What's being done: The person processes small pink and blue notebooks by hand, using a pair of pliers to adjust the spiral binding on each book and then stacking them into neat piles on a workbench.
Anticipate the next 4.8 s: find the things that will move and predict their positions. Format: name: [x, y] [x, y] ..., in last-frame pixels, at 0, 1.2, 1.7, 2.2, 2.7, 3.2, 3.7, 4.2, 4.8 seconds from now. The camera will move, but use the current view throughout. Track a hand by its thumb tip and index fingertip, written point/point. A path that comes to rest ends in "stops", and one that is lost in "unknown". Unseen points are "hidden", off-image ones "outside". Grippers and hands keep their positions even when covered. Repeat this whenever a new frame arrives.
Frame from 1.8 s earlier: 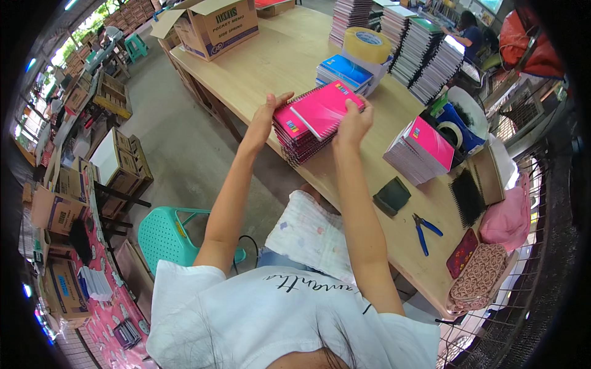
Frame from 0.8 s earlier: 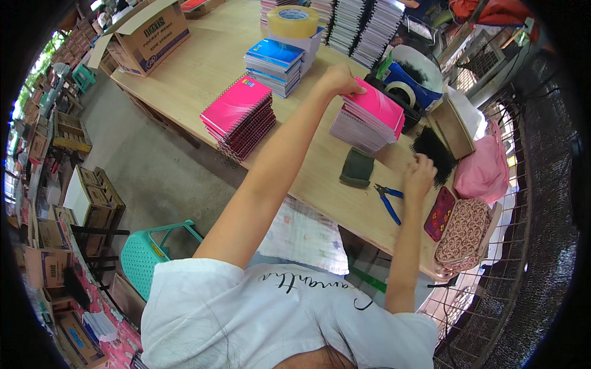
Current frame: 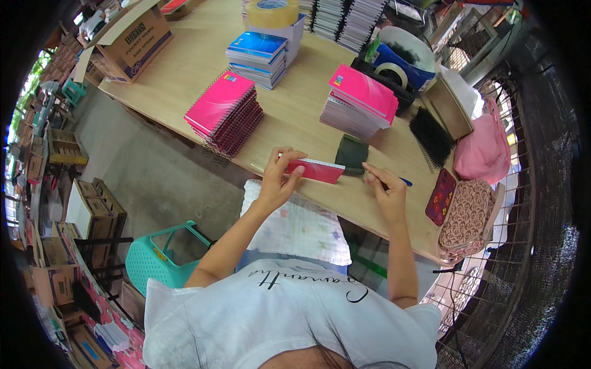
pink notebook: [314, 171] [315, 180] [315, 178] [314, 177] [314, 179] [317, 175] [316, 174] [320, 174] [332, 179]
dark green rubber pad: [352, 154] [352, 154] [352, 154] [352, 154] [352, 154] [352, 154] [352, 154] [357, 175] [348, 173]
black spiral coil: [377, 177] [354, 183] [356, 182] [355, 180] [365, 177] [357, 180] [352, 182] [363, 191] [360, 199]
left hand: [301, 168]/[303, 155] [316, 175]/[302, 163] [314, 176]/[301, 165] [315, 175]/[300, 164] [318, 178]/[301, 163] [317, 172]/[301, 162] [320, 173]/[304, 162] [326, 178]/[308, 157] [338, 183]/[321, 157]
right hand: [369, 178]/[365, 167] [346, 186]/[345, 177] [349, 181]/[347, 173] [349, 181]/[347, 172] [351, 182]/[346, 173] [345, 186]/[345, 172] [343, 183]/[342, 170] [363, 175]/[354, 164] [361, 168]/[352, 160]

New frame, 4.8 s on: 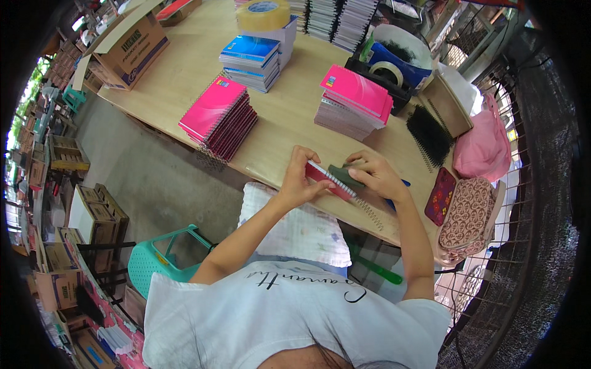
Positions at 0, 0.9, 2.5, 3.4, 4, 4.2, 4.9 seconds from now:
pink notebook: [329, 182] [330, 186] [231, 95] [213, 108] stops
pink notebook: [356, 90] [356, 90] [356, 90] [353, 86] [313, 168] stops
dark green rubber pad: [344, 175] [361, 158] [409, 166] stops
blue-handled pliers: [399, 191] hidden [392, 177] [366, 180] stops
black spiral coil: [356, 201] [340, 183] hidden hidden hidden hidden hidden
left hand: [334, 186]/[316, 160] [310, 168]/[304, 145] [199, 106]/[196, 91] [342, 70]/[330, 63] [296, 167]/[301, 155] [307, 164]/[304, 157] [307, 162]/[303, 156]
right hand: [356, 170]/[348, 163] [365, 163]/[365, 155] [385, 180]/[391, 165] [420, 140]/[422, 134] [390, 165]/[387, 146] [359, 178]/[354, 167] [349, 180]/[349, 175]

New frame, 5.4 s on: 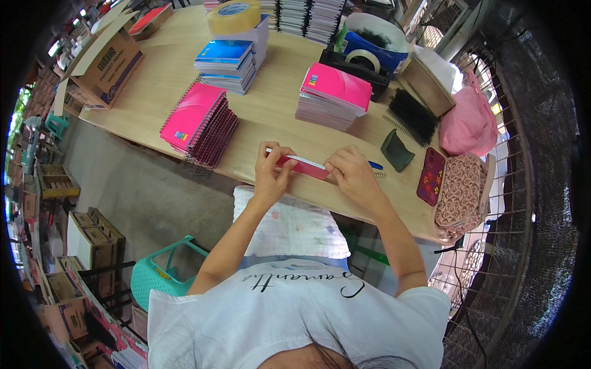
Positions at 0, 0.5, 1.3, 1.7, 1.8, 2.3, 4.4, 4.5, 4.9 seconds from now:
pink notebook: [304, 167] [301, 169] [307, 169] [308, 170] [307, 172] [302, 171] [192, 123] [192, 123] [191, 114]
dark green rubber pad: [397, 150] [363, 161] [320, 159] [314, 151] [307, 148] [335, 157] [356, 156] [357, 156] [384, 162]
black spiral coil: [356, 173] [341, 181] [334, 181] [324, 174] [321, 171] [311, 161] hidden hidden hidden
left hand: [296, 160]/[292, 156] [306, 173]/[288, 154] [307, 170]/[290, 148] [285, 157]/[276, 137] [286, 158]/[276, 137] [286, 158]/[271, 123] [222, 89]/[226, 85] [222, 86]/[227, 79] [325, 67]/[304, 66]
right hand: [328, 171]/[329, 158] [365, 168]/[351, 156] [330, 162]/[316, 148] [319, 157]/[308, 152] [315, 154]/[305, 154] [351, 173]/[360, 146] [356, 171]/[375, 149] [347, 171]/[367, 147] [397, 135]/[405, 126]

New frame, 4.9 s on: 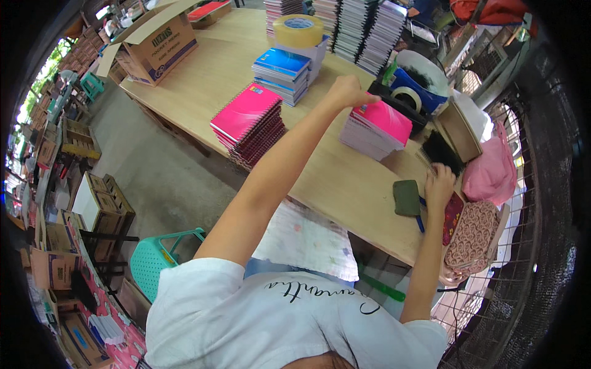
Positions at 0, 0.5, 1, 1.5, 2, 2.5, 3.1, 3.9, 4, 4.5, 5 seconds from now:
pink notebook: [382, 119] [365, 126] [341, 181] [340, 182] [332, 182] [325, 179] [327, 183] [341, 192] [343, 192] [346, 195] [347, 195]
dark green rubber pad: [406, 197] [406, 197] [406, 197] [406, 197] [406, 197] [406, 197] [406, 197] [386, 183] [371, 196] [364, 191] [361, 178]
black spiral coil: hidden hidden [387, 188] [380, 189] [374, 186] [365, 186] [369, 197] [385, 212] [378, 213] [374, 211] [362, 198]
left hand: [372, 98]/[353, 93] [342, 121]/[357, 88] [337, 173]/[332, 165] [335, 176]/[330, 168] [327, 175]/[322, 168] [320, 172]/[313, 166] [322, 176]/[316, 170] [346, 195]/[330, 174] [348, 196]/[332, 175] [352, 199]/[336, 174] [331, 184]/[326, 166]
right hand: [424, 174]/[432, 166] [441, 165]/[444, 151] [378, 187]/[378, 177] [372, 192]/[371, 185] [368, 189]/[366, 181] [358, 190]/[355, 180] [350, 191]/[352, 178] [387, 187]/[381, 178] [378, 191]/[373, 185] [373, 182]/[368, 183] [364, 178]/[357, 179]

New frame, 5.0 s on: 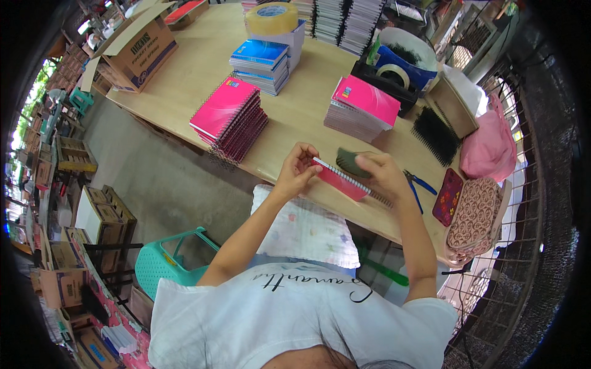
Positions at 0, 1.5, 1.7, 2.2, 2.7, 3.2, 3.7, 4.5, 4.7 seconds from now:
pink notebook: [341, 181] [330, 185] [331, 184] [225, 96] [220, 105] stops
pink notebook: [367, 100] [367, 100] [367, 100] [367, 100] [367, 100] [357, 90] [318, 163] [322, 172] [321, 172]
dark green rubber pad: [353, 162] [345, 166] [345, 166] [345, 166] [349, 158] [375, 164] stops
blue-handled pliers: [416, 185] [346, 144] [333, 162] [414, 177] [409, 190] stops
black spiral coil: [356, 183] [345, 179] [344, 178] hidden hidden hidden hidden hidden hidden
black spiral coil: hidden hidden hidden hidden hidden hidden [408, 161] [359, 173] [358, 174]
left hand: [322, 170]/[316, 152] [323, 165]/[310, 127] [323, 164]/[309, 126] [195, 101]/[194, 89] [281, 99]/[269, 74] [343, 77]/[332, 72] [300, 161]/[306, 151] [310, 164]/[309, 158] [308, 164]/[308, 158]
right hand: [356, 162]/[349, 163] [354, 163]/[342, 143] [352, 170]/[349, 150] [412, 179]/[419, 170] [343, 176]/[371, 154] [419, 136]/[423, 132] [404, 159]/[400, 147] [352, 178]/[349, 169] [353, 179]/[352, 171]

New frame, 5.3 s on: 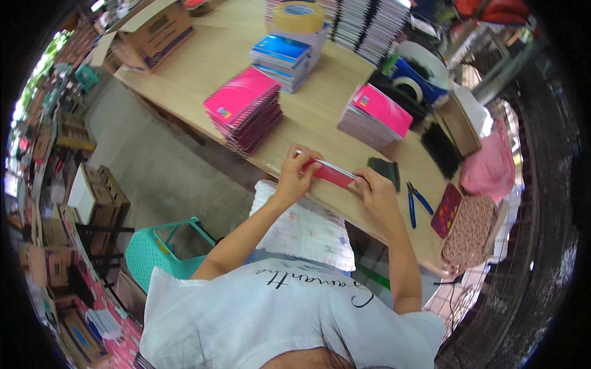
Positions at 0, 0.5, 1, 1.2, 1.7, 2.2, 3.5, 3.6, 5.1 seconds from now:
pink notebook: [332, 174] [344, 178] [343, 181] [350, 182] [360, 186] [349, 189] [346, 191] [346, 191] [241, 90]
dark green rubber pad: [385, 172] [377, 180] [369, 187] [380, 189] [390, 178] [362, 171] [354, 160] [354, 160] [375, 170]
blue-handled pliers: [415, 199] [415, 199] [415, 199] [415, 199] [415, 199] [415, 199] [376, 168] [376, 165] [411, 201]
black spiral coil: [364, 182] hidden hidden hidden hidden [361, 198] [362, 186] [362, 186] hidden
left hand: [319, 166]/[320, 160] [337, 169]/[337, 162] [347, 182]/[340, 162] [352, 182]/[345, 162] [362, 186]/[354, 163] [337, 172]/[333, 149] [338, 168]/[330, 127] [339, 169]/[330, 126] [328, 89]/[338, 73]
right hand: [355, 185]/[358, 172] [381, 187]/[375, 162] [386, 195]/[374, 163] [381, 195]/[381, 162] [386, 179]/[385, 163] [367, 177]/[361, 174] [383, 181]/[381, 156] [379, 180]/[375, 155] [361, 193]/[369, 169]

